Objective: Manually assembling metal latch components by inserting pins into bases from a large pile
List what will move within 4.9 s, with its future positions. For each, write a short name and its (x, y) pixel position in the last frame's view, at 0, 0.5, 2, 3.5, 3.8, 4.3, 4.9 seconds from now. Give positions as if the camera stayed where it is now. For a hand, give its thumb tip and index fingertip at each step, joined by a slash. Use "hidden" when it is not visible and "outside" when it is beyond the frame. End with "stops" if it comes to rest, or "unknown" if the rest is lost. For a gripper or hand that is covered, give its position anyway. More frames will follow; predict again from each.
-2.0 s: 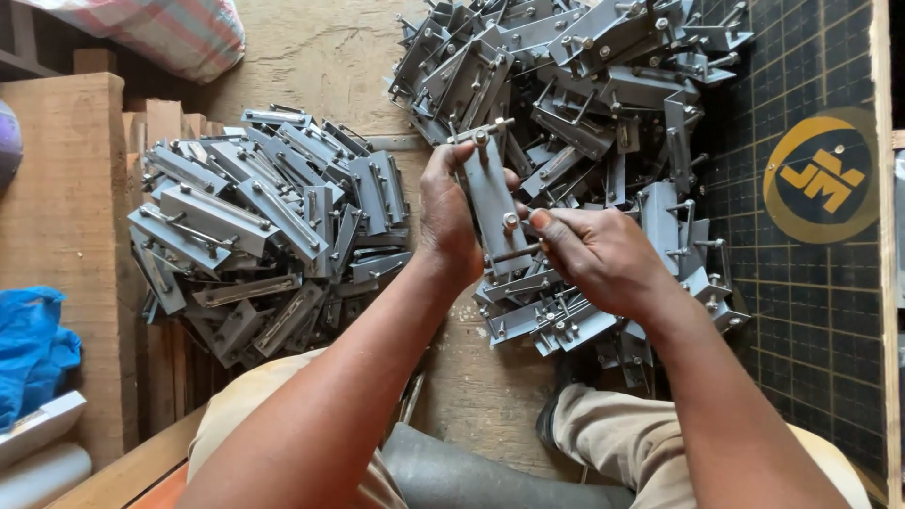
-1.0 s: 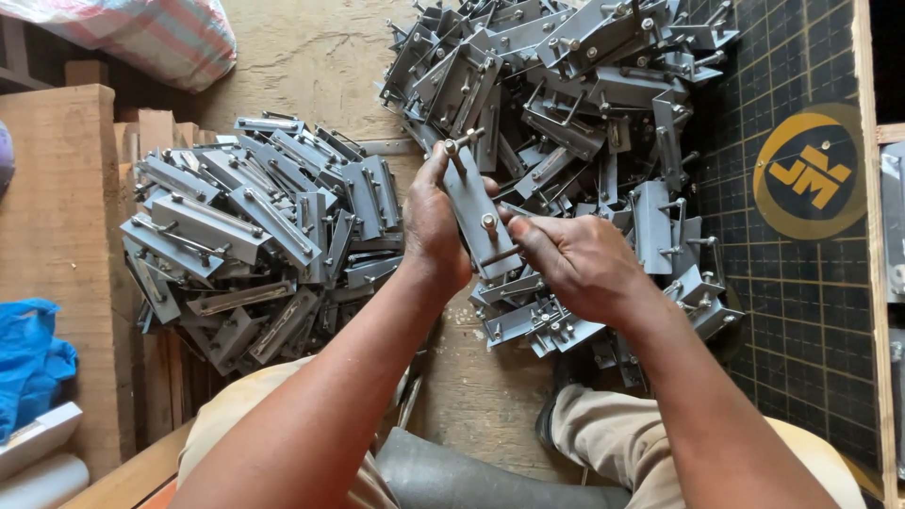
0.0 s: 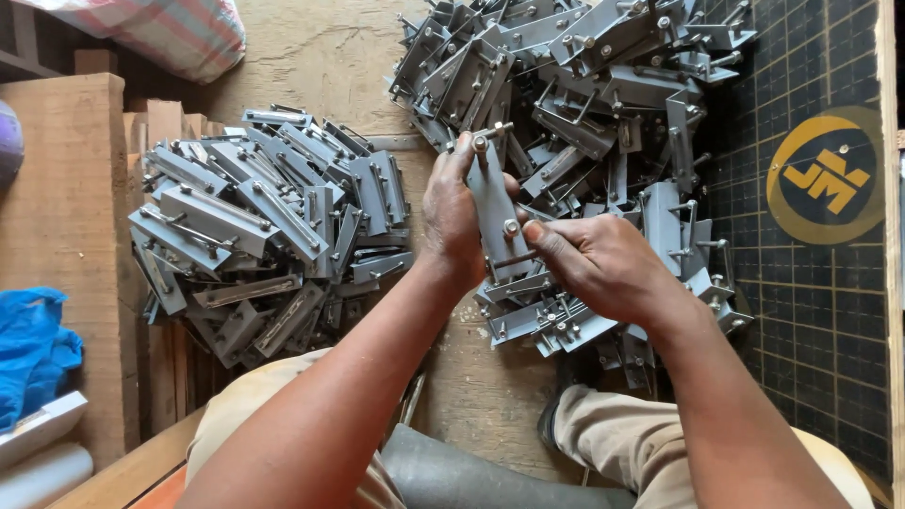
gray metal angle bracket with bolts: (496, 206) (492, 208) (600, 310) (548, 242) (531, 230) (508, 227) (478, 207)
left hand: (465, 136)/(476, 158) (461, 135)/(470, 159) (622, 239)/(615, 262) (537, 174)/(561, 171) (508, 161)/(535, 157) (468, 156)/(513, 154) (469, 189)/(448, 189)
right hand: (532, 225)/(556, 281) (539, 221)/(551, 270) (701, 143)/(642, 170) (631, 151)/(563, 167) (611, 164)/(550, 173) (538, 266)/(529, 199) (519, 280)/(504, 238)

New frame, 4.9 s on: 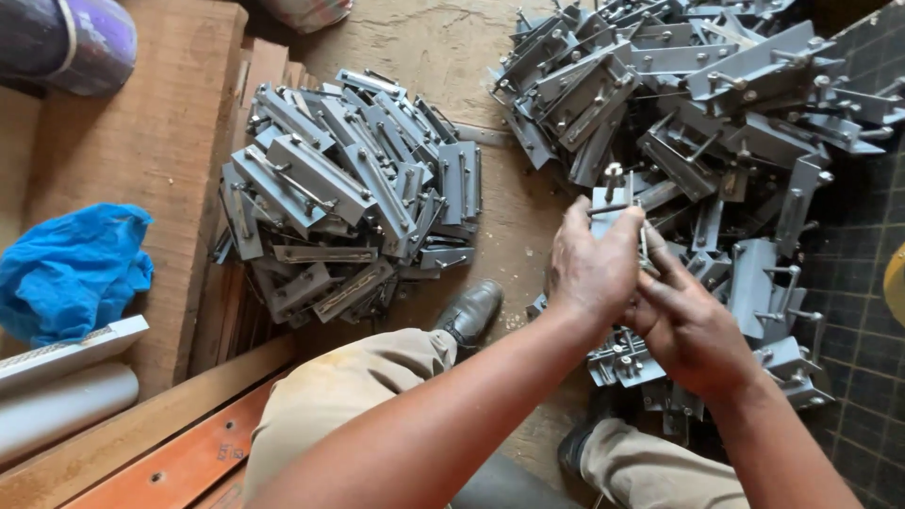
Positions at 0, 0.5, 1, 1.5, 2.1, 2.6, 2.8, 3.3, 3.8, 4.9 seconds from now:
gray metal angle bracket with bolts: (617, 226) (472, 101) (441, 137) stops
gray metal angle bracket with bolts: (577, 96) (577, 96) (577, 96) (577, 96) (595, 103) (681, 99) (680, 189) (682, 193) (712, 213) (696, 244)
left hand: (636, 210)/(582, 200) (601, 170)/(546, 164) (577, 173)/(585, 185) (589, 172)/(594, 182) (608, 177)/(618, 184) (554, 125)/(570, 153) (650, 109)/(741, 133) (741, 142)/(720, 150) (780, 156)/(761, 182) (707, 158)/(703, 199)
right hand: (629, 307)/(623, 261) (484, 115)/(483, 89) (441, 130)/(448, 145) (563, 101)/(562, 99) (592, 127)/(587, 112) (682, 127)/(665, 149) (722, 219)/(672, 228) (804, 218)/(784, 202) (840, 175)/(782, 220) (806, 197)/(749, 236)

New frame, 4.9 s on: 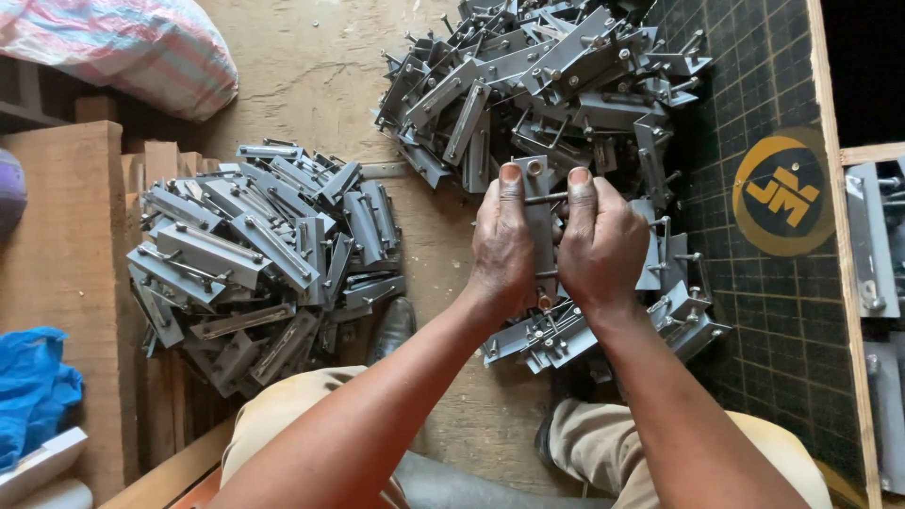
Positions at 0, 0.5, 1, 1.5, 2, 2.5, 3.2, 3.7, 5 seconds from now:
gray metal angle bracket with bolts: (537, 229) (529, 233) (527, 229) (508, 216) (506, 205) (478, 203) (477, 206) (481, 213) (495, 218)
left hand: (505, 156)/(531, 188) (505, 161)/(537, 199) (500, 157)/(527, 188) (483, 150)/(504, 180) (525, 161)/(508, 175) (495, 152)/(475, 172) (493, 153)/(473, 170) (506, 158)/(484, 177) (512, 171)/(498, 182)
right hand: (585, 169)/(566, 213) (582, 176)/(559, 218) (574, 170)/(548, 204) (613, 146)/(567, 178) (558, 168)/(540, 210) (493, 240)/(510, 230) (514, 243)/(517, 217) (529, 220)/(533, 273) (536, 215)/(550, 277)

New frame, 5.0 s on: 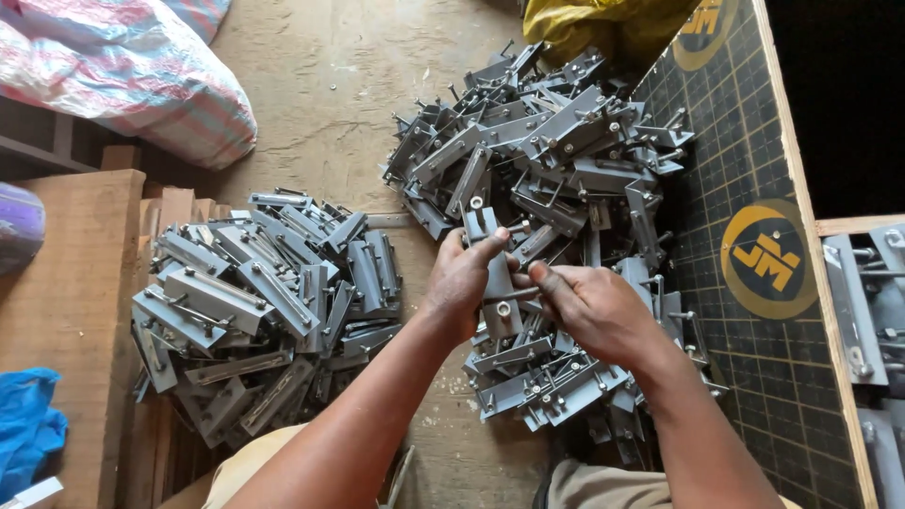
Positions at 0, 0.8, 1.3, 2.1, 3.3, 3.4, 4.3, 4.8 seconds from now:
gray metal angle bracket with bolts: (492, 269) (482, 247) (461, 266) (462, 256) (459, 255) (463, 258) (488, 275) (489, 278)
left hand: (509, 225)/(495, 234) (490, 198)/(486, 213) (473, 213)/(464, 222) (477, 212)/(469, 218) (469, 212)/(464, 216) (476, 213)/(471, 216) (516, 243)/(510, 237) (516, 246)/(508, 241)
right hand: (531, 267)/(544, 326) (515, 272)/(534, 311) (512, 280)/(529, 328) (504, 270)/(517, 325) (488, 290)/(513, 310) (494, 278)/(521, 330) (542, 227)/(535, 285) (545, 226)/(531, 269)

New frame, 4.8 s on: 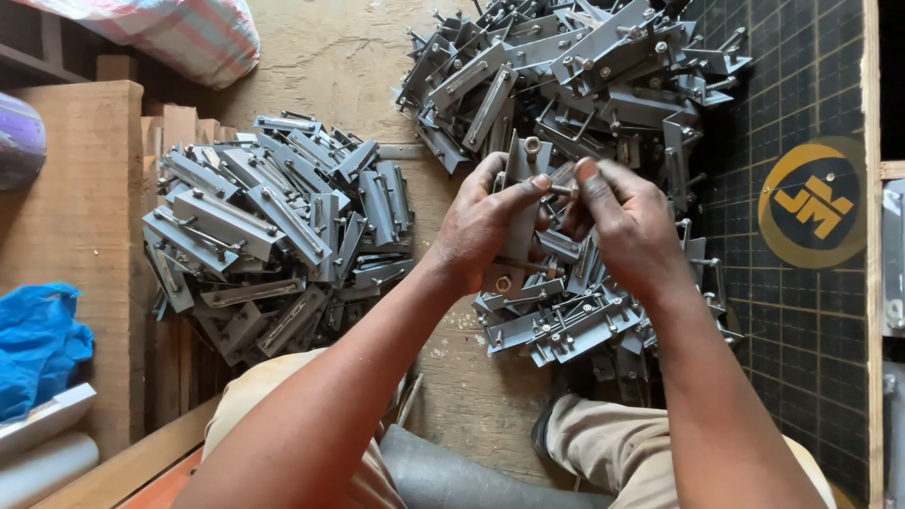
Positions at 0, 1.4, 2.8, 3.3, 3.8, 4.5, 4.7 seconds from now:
gray metal angle bracket with bolts: (516, 215) (523, 219) (527, 223) (528, 212) (534, 213) stops
left hand: (549, 180)/(539, 175) (552, 180)/(545, 178) (570, 201)/(547, 187) (544, 218)/(522, 166) (548, 217)/(528, 166) (549, 221)/(531, 170) (552, 227)/(534, 173)
right hand: (584, 159)/(562, 207) (586, 158)/(565, 232) (577, 179)/(573, 229) (565, 194)/(579, 190) (567, 188)/(572, 186) (577, 178)/(564, 199) (574, 184)/(555, 224)

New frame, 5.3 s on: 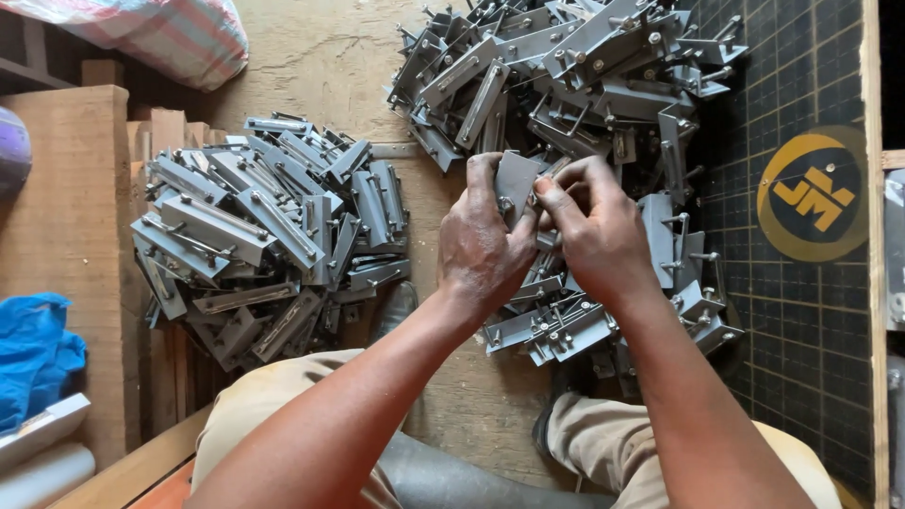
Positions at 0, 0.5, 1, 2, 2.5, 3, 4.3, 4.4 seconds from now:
gray metal angle bracket with bolts: (515, 201) (518, 202) (520, 204) (520, 202) (529, 206) (460, 200) (468, 207) (469, 208)
left hand: (530, 205)/(506, 159) (528, 215)/(508, 161) (531, 216)/(511, 161) (531, 215)/(509, 158) (542, 218)/(521, 158) (466, 178)/(435, 166) (477, 161)/(460, 170) (478, 161)/(461, 170)
right hand: (539, 178)/(545, 195) (544, 167)/(541, 197) (552, 174)/(543, 196) (550, 173)/(545, 210) (562, 163)/(544, 203) (501, 269)/(501, 237) (496, 236)/(483, 224) (490, 241)/(485, 227)

